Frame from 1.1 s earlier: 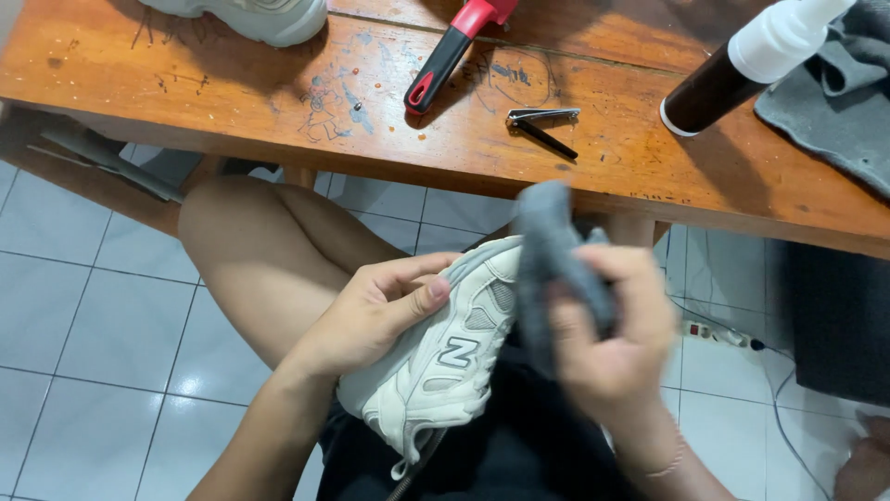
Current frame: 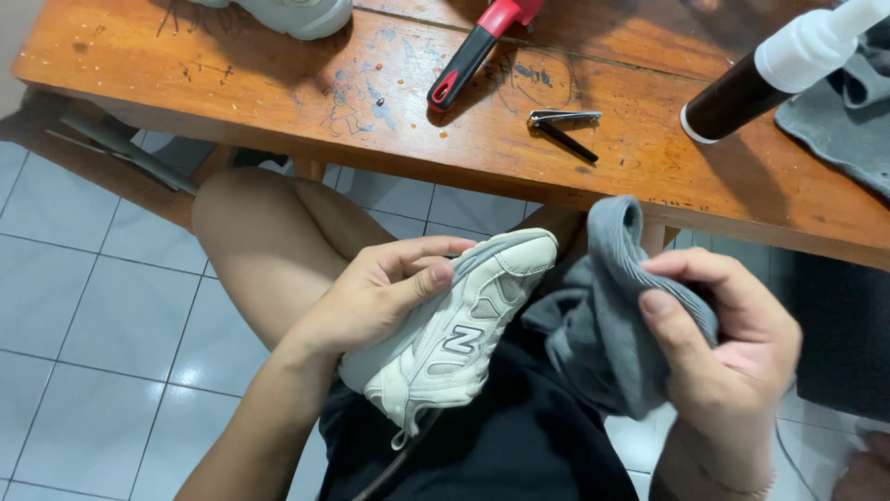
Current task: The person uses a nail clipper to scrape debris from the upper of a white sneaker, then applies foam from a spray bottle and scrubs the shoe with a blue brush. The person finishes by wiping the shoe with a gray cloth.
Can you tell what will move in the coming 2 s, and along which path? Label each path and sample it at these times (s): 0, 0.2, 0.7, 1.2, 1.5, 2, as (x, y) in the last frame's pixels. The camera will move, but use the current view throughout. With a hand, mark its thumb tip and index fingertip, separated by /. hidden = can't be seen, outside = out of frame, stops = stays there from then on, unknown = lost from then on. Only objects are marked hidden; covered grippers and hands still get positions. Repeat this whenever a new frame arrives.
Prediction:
white New Balance sneaker: (452, 331) (442, 322) (459, 330) (456, 336) (425, 295) (440, 190)
gray cloth: (615, 313) (528, 316) (564, 273) (566, 273) (610, 340) (565, 344)
left hand: (448, 272)/(478, 249) (458, 252)/(484, 237) (460, 260)/(503, 249) (451, 267)/(499, 269) (374, 220)/(443, 220) (346, 151)/(433, 124)
right hand: (649, 290)/(652, 270) (485, 372)/(480, 353) (530, 300)/(537, 274) (559, 286)/(566, 241) (618, 301)/(606, 295) (585, 347)/(547, 344)

